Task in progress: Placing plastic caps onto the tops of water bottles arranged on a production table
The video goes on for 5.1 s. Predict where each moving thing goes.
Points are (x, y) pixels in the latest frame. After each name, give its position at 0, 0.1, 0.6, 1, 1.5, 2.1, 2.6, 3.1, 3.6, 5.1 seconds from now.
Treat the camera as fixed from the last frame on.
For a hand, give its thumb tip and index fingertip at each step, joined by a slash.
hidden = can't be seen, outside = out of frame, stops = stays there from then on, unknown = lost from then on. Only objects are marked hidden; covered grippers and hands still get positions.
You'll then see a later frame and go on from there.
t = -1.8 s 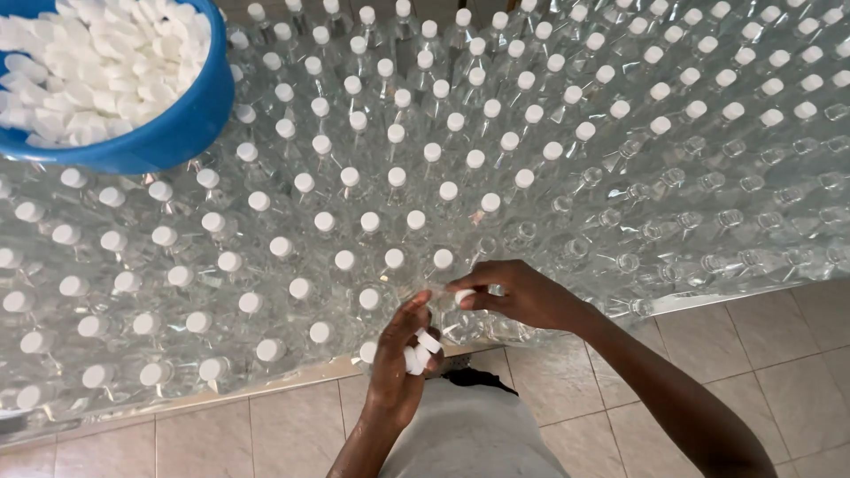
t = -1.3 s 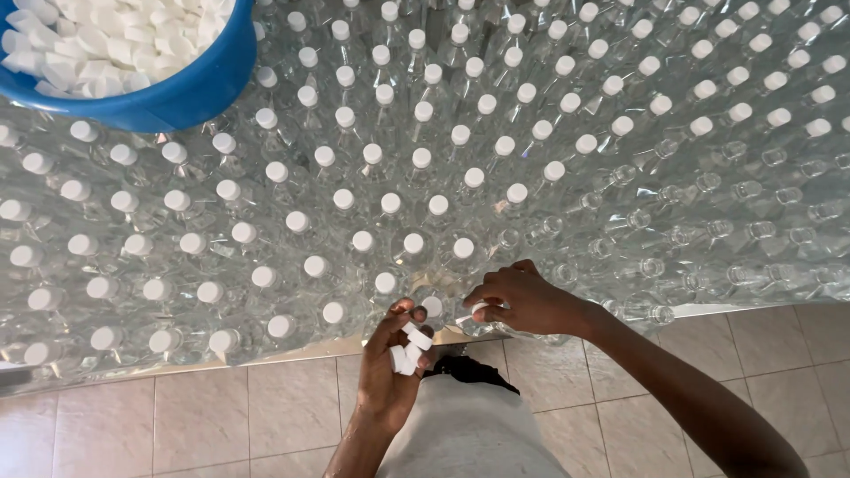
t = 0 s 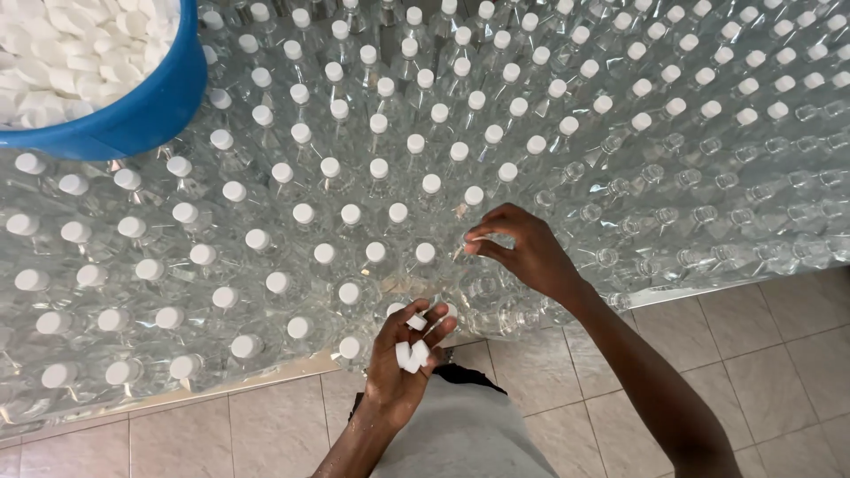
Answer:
handful of white caps: (412, 349) (413, 355) (411, 350) (421, 344) (440, 341) (423, 332) (428, 327) (462, 334) (474, 339) (458, 354)
white bottle cap: (417, 321) (415, 318) (418, 312) (429, 303) (450, 309) (507, 218) stops
white bottle cap: hidden hidden hidden hidden hidden hidden hidden (475, 313) (533, 319) (527, 312)
left hand: (415, 307)/(423, 307) (406, 303)/(430, 306) (406, 301)/(417, 307) (417, 295)/(438, 304) (463, 311)/(464, 305) (419, 294)/(431, 303) (439, 309)/(433, 299) (486, 325)/(471, 325) (482, 346)/(495, 314) (474, 329)/(483, 305)
right hand: (470, 255)/(464, 238) (458, 246)/(456, 233) (460, 234)/(454, 235) (463, 236)/(455, 220) (455, 323)/(438, 298) (508, 226)/(498, 212) (504, 223)/(494, 220) (494, 328)/(474, 293) (533, 318)/(523, 303) (485, 314)/(472, 286)

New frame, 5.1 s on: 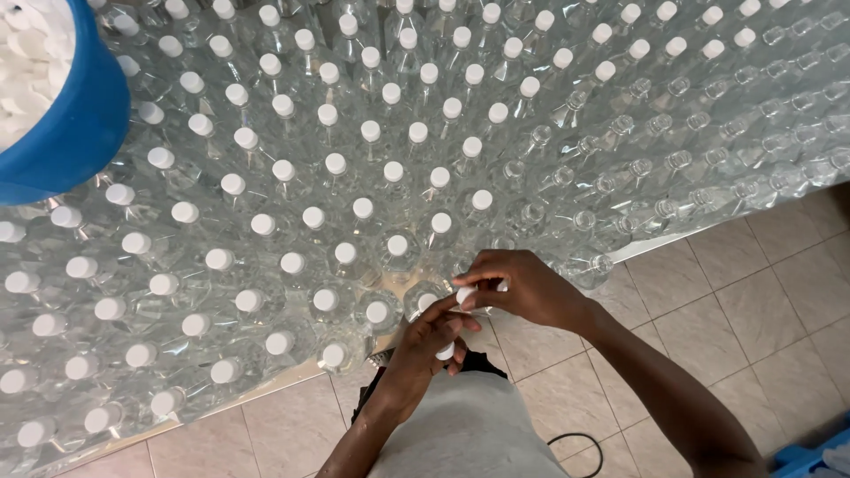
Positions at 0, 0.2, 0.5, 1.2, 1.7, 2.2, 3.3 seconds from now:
blue basin of white caps: (29, 82) (29, 82) (29, 82) (29, 82) (29, 82) (29, 82) outside
white bottle cap: (466, 295) (464, 271) stops
white bottle cap: hidden (426, 331) (402, 328) (351, 295) (501, 245) stops
left hand: (457, 322)/(465, 295) (430, 345)/(438, 290) (409, 332)/(412, 312) (364, 300)/(355, 282) (461, 286)/(437, 241) (339, 316)/(340, 291) (63, 231)/(57, 216)
right hand: (467, 304)/(451, 278) (461, 282)/(453, 265) (460, 277)/(453, 266) (454, 283)/(437, 247) (495, 264)/(496, 242) (503, 245)/(494, 242) (676, 299)/(685, 270)

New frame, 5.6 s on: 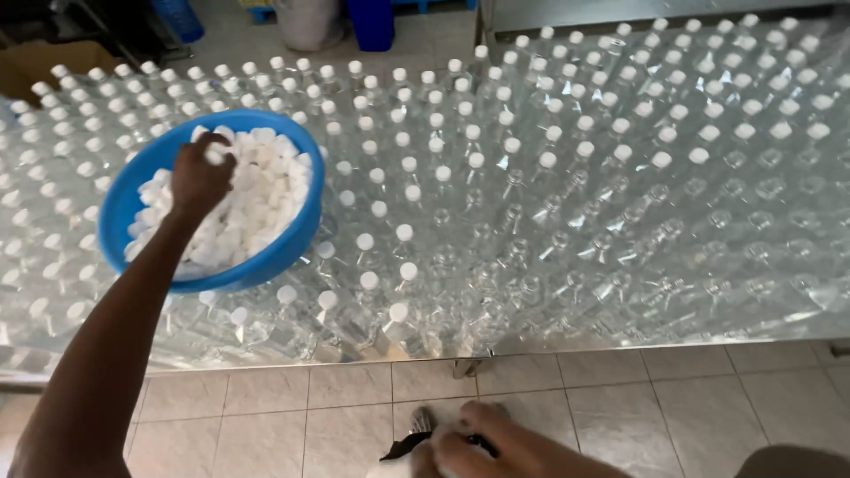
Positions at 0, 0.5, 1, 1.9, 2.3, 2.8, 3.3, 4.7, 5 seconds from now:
handful of white caps: (216, 153) (137, 167) (151, 181) (373, 300) (332, 324) (389, 340) (400, 340) (406, 342) (414, 330)
left hand: (230, 154)/(230, 141) (131, 158)/(142, 146) (128, 154)/(133, 157) (364, 279)/(376, 268) (318, 304)/(327, 291) (376, 318)/(384, 304) (389, 319)/(397, 304) (400, 311)/(413, 298) (402, 293)/(419, 285)

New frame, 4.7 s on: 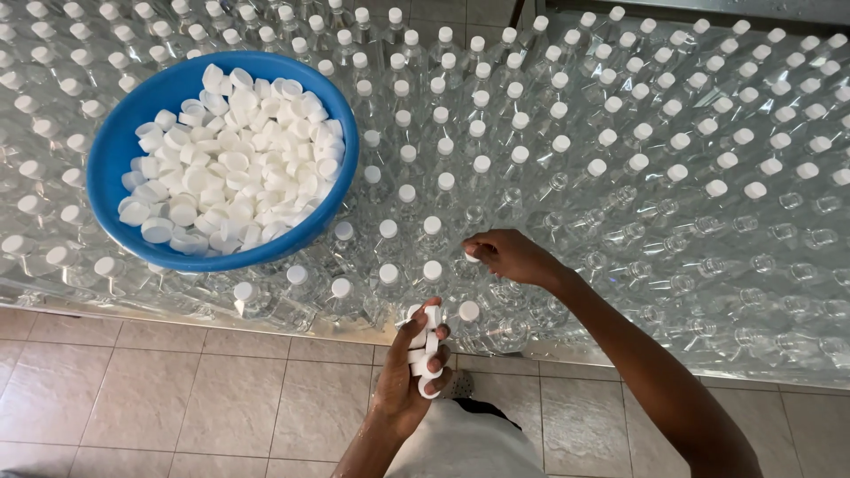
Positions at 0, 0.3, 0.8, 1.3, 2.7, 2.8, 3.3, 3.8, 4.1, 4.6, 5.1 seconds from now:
handful of white caps: (426, 351) (436, 339) (451, 335) (438, 341) (472, 363) (474, 367) (450, 364) (448, 353) (451, 342) (482, 370) (496, 390)
white bottle cap: hidden hidden (458, 301) (474, 207) stops
white bottle cap: hidden hidden hidden hidden (480, 334) (488, 339) (510, 334) (508, 326) (505, 329) (512, 319) (515, 320)
left hand: (425, 317)/(438, 301) (430, 297)/(447, 289) (463, 311)/(463, 287) (430, 298)/(447, 306) (475, 322)/(500, 352) (482, 326)/(511, 346) (457, 316)/(463, 343) (452, 310)/(461, 339) (455, 300)/(465, 335) (479, 304)/(499, 369) (495, 325)/(514, 390)
right hand: (470, 252)/(462, 247) (471, 250)/(463, 252) (453, 303)/(446, 287) (466, 210)/(465, 200) (487, 336)/(466, 325) (498, 350)/(476, 330) (505, 345)/(500, 320) (507, 322)/(497, 314) (506, 318)/(495, 323) (514, 316)/(514, 286) (517, 324)/(505, 309)

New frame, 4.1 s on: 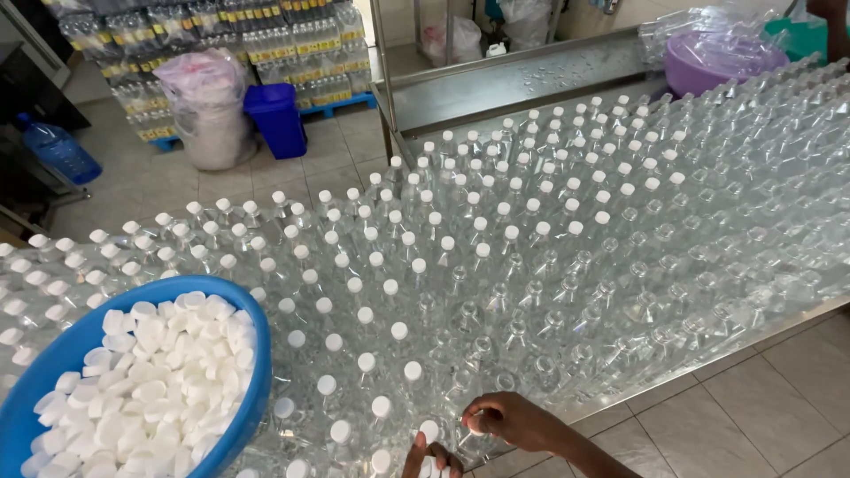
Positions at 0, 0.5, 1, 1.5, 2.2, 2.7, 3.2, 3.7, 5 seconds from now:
handful of white caps: (433, 467) outside outside outside outside (477, 471) (467, 464) (458, 447) (438, 433)
white bottle cap: hidden hidden (472, 421) (460, 375) stops
white bottle cap: hidden hidden hidden hidden (445, 440) (467, 417) (444, 335) stops
left hand: (420, 421)/(443, 452) (436, 417)/(478, 477) (452, 434)/outside (457, 464)/(458, 465) (421, 426)/(477, 451) (449, 417)/(496, 443) (462, 437)/(460, 422) (454, 415)/(455, 405) (417, 380)/(447, 381)
right hand: (469, 417)/(464, 426) (473, 413)/(463, 383) (472, 422)/(459, 411) (456, 370)/(451, 369) (458, 367)/(454, 349) (469, 429)/(452, 411) (445, 341)/(433, 334) (435, 338)/(435, 339) (446, 325)/(434, 316)

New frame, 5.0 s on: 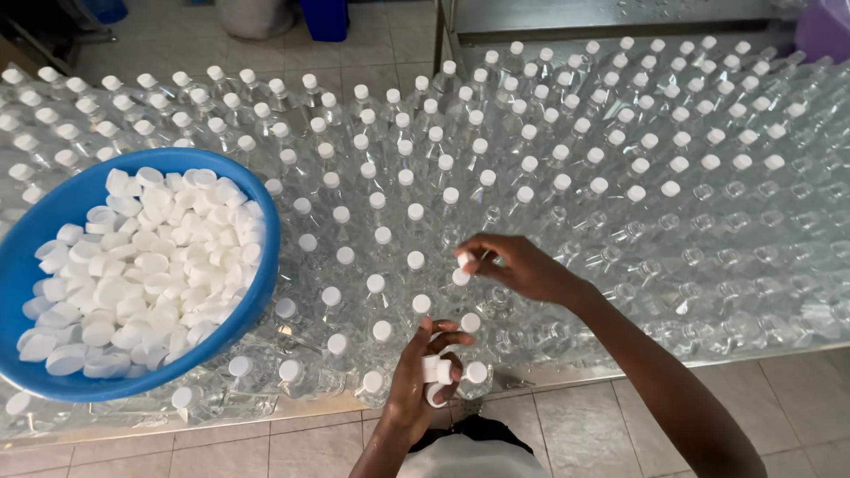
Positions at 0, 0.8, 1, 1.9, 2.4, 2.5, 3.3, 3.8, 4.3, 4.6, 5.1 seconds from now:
handful of white caps: (437, 377) (441, 356) (443, 351) (461, 346) (440, 358) (442, 357) (469, 337) (481, 356) (449, 369) (453, 358) (470, 352)
white bottle cap: (465, 260) (447, 235) (445, 237) (452, 233) stops
white bottle cap: hidden hidden hidden (502, 240) (491, 209) stops
white bottle cap: hidden hidden hidden hidden (429, 334) (432, 334) (473, 317) (510, 282) (492, 255) stops
left hand: (427, 321)/(458, 328) (430, 316)/(448, 322) (445, 320)/(451, 315) (463, 305)/(477, 306) (425, 321)/(440, 333) (430, 323)/(444, 334) (471, 311)/(476, 309) (481, 310)/(493, 321) (447, 326)/(453, 329) (457, 320)/(465, 317) (463, 311)/(494, 318)
right hand: (469, 271)/(457, 258) (438, 230)/(437, 237) (438, 231)/(439, 239) (499, 253)/(494, 231) (491, 206)/(482, 211) (488, 205)/(481, 212) (497, 257)/(484, 222) (506, 300)/(494, 272) (491, 252)/(481, 249) (487, 250)/(480, 255) (492, 245)/(479, 253)

